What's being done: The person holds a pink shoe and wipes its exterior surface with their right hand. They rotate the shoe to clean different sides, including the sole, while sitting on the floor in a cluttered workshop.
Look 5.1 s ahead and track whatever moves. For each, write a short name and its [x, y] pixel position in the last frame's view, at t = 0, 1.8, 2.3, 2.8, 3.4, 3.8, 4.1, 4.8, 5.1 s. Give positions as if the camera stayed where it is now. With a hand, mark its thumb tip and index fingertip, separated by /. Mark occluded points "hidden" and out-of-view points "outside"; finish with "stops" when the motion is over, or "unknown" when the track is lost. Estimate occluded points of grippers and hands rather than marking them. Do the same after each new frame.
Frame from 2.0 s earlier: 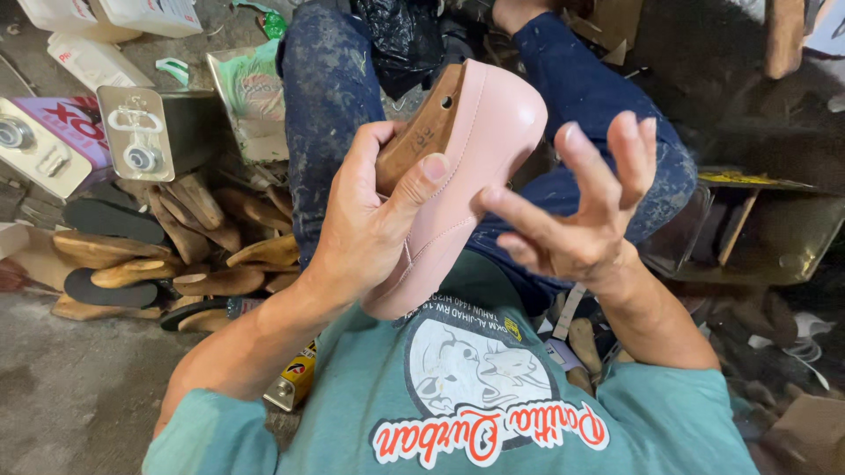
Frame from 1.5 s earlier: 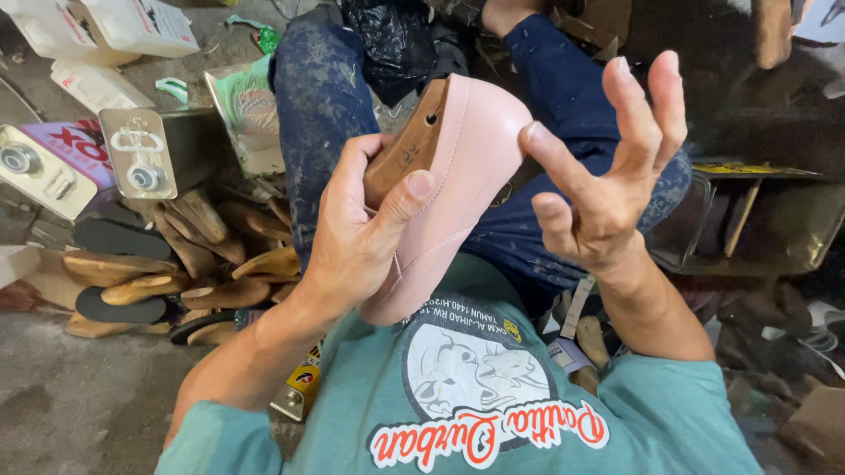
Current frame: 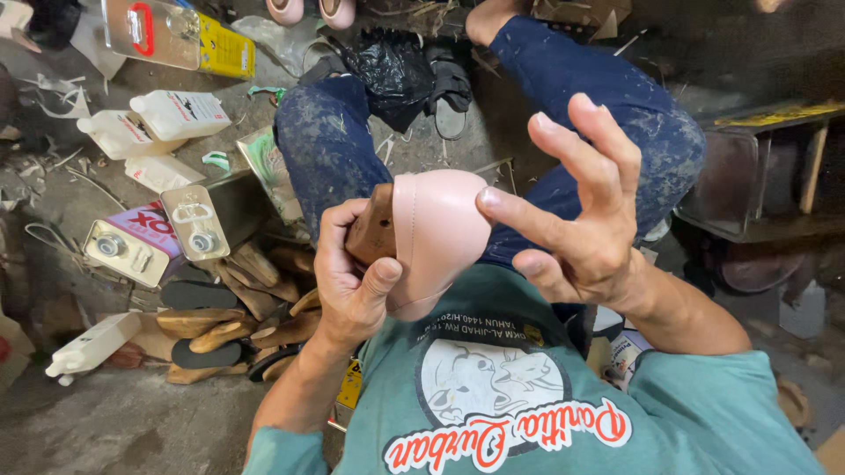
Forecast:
pink shoe on wooden last: [425, 237] [367, 183] [349, 162] [343, 147] [442, 225] [466, 247] [464, 244] [459, 244] [455, 241]
left hand: [392, 274]/[373, 216] [333, 203]/[341, 164] [309, 172]/[364, 141] [319, 162]/[348, 161] [407, 260]/[413, 187] [434, 290]/[431, 196] [431, 289]/[413, 186] [431, 293]/[412, 178] [425, 290]/[408, 184]
right hand: [533, 281]/[484, 216] [539, 80]/[554, 13] unknown

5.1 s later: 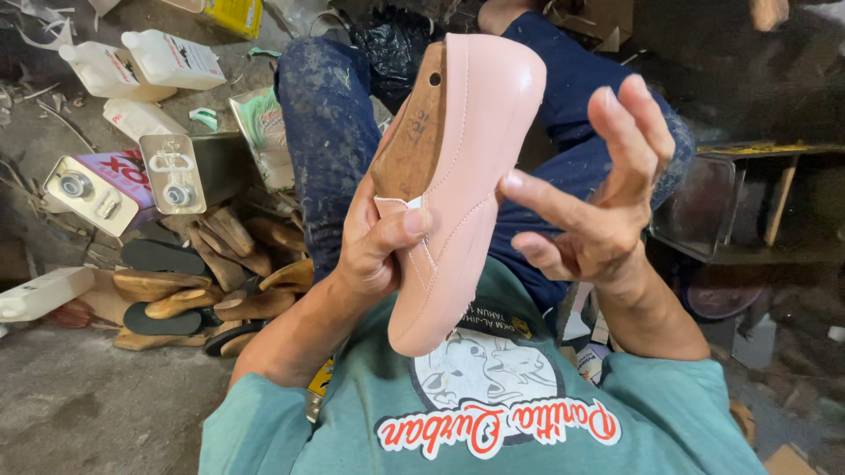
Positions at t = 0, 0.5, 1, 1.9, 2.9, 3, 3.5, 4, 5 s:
pink shoe on wooden last: [457, 186] [452, 180] [449, 178] [444, 175] [434, 169] [432, 169] [440, 174] [443, 175] [376, 104]
left hand: [423, 226]/[415, 128] [418, 212]/[413, 136] [419, 205]/[411, 132] [422, 191]/[404, 116] [412, 169]/[388, 110] [411, 169]/[387, 109] [414, 191]/[400, 125] [414, 197]/[404, 123] [351, 73]/[379, 80]
right hand: [525, 256]/[502, 196] [516, 292]/[496, 245] [511, 295]/[487, 247] [503, 288]/[478, 225] [496, 288]/[471, 226] [489, 322]/[461, 283] [507, 304]/[473, 253] [515, 242]/[479, 183] unknown

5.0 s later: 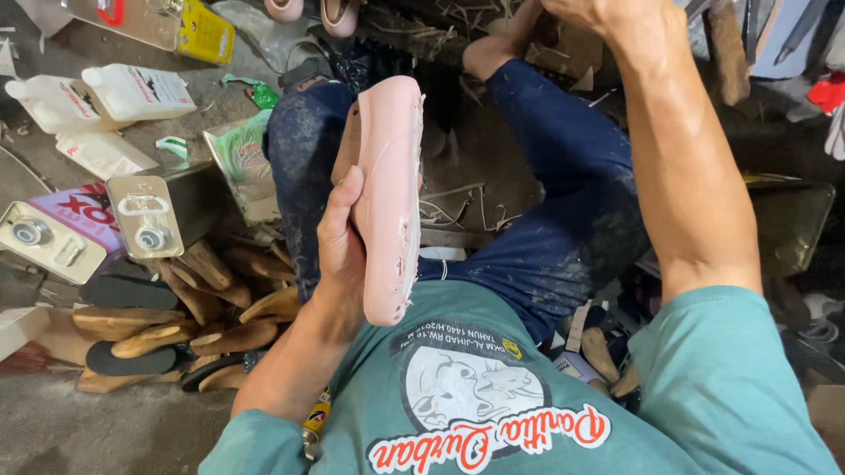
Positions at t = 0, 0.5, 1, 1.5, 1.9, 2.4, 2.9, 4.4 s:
pink shoe on wooden last: [388, 198] [383, 171] [383, 166] [430, 243] [452, 263] [451, 272] stops
left hand: [363, 170]/[389, 174] [355, 148]/[378, 145] [342, 141]/[395, 147] [402, 218]/[419, 211] [431, 254]/[424, 213] [419, 245]/[428, 229] [420, 239]/[423, 243] [419, 247]/[420, 235]

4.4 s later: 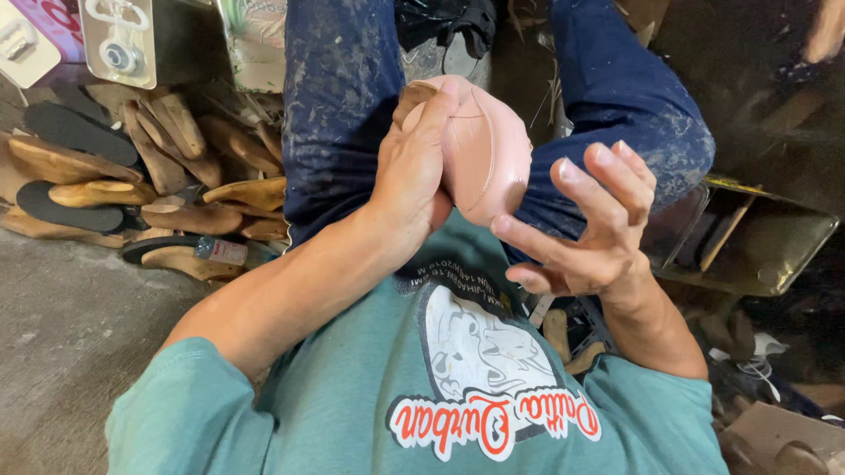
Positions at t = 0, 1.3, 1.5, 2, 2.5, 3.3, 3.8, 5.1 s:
pink shoe on wooden last: [478, 150] [473, 133] [473, 133] [469, 132] [467, 131] [472, 131] [474, 127] [484, 106]
left hand: [449, 95]/[447, 100] [451, 86]/[445, 58] [451, 88]/[444, 59] [451, 91]/[445, 66] [450, 94]/[440, 60] [460, 104]/[449, 61] [456, 119]/[449, 72] [451, 56]/[434, 84]
right hand: [523, 290]/[499, 230] [532, 320]/[502, 253] [539, 302]/[510, 231] [510, 309]/[494, 244] [530, 319]/[500, 253] [545, 296]/[506, 232] [579, 251]/[555, 174] [535, 173]/[544, 121]

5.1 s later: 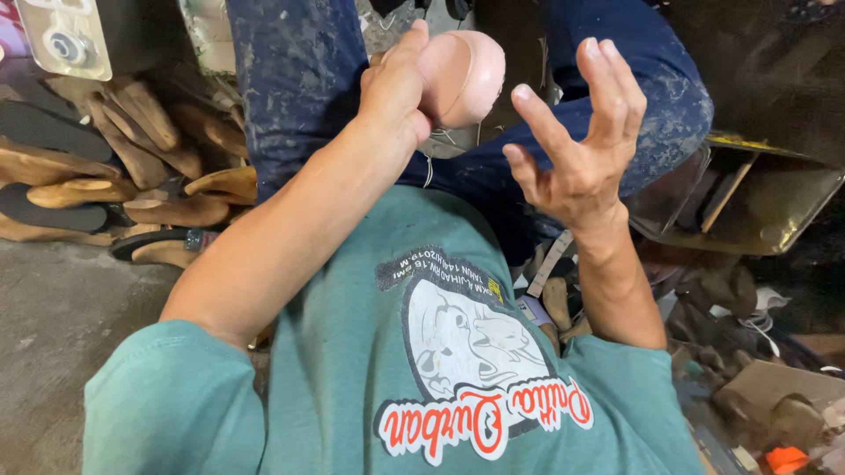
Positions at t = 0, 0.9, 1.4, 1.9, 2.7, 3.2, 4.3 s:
pink shoe on wooden last: [461, 79] [455, 86] [439, 56] [444, 22] [473, 56] [472, 61] [471, 66]
left hand: [418, 25]/[405, 58] [417, 32]/[410, 62] outside/[418, 35] outside outside/[450, 10] outside/[447, 17] outside/[444, 26]
right hand: [512, 158]/[520, 98] [574, 122]/[597, 58] unknown

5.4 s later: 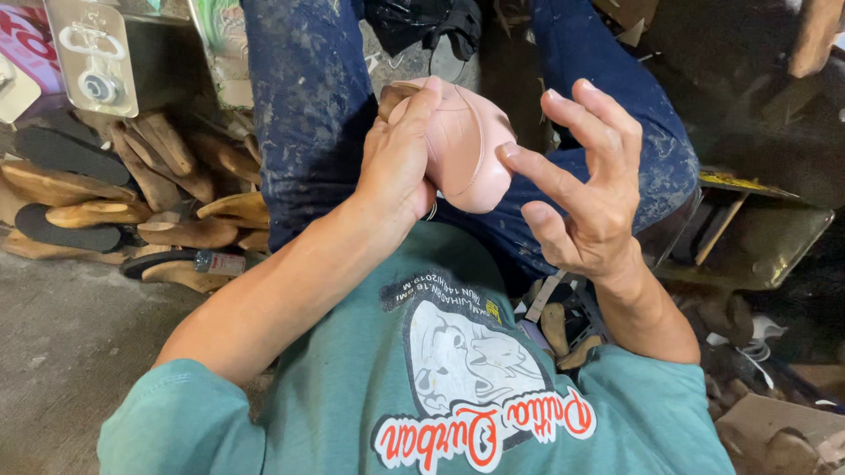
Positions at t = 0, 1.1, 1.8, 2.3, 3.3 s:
pink shoe on wooden last: [466, 142] [458, 134] [425, 132] [452, 162] [478, 154]
left hand: [433, 88]/[438, 103] [416, 82]/[418, 108] [405, 69]/[468, 74] [400, 92]/[491, 113] [425, 142]/[462, 110]
right hand: [539, 216]/[507, 160] [468, 215]/[464, 201] [729, 30]/outside [555, 65]/[559, 9] [556, 250]/[566, 188]

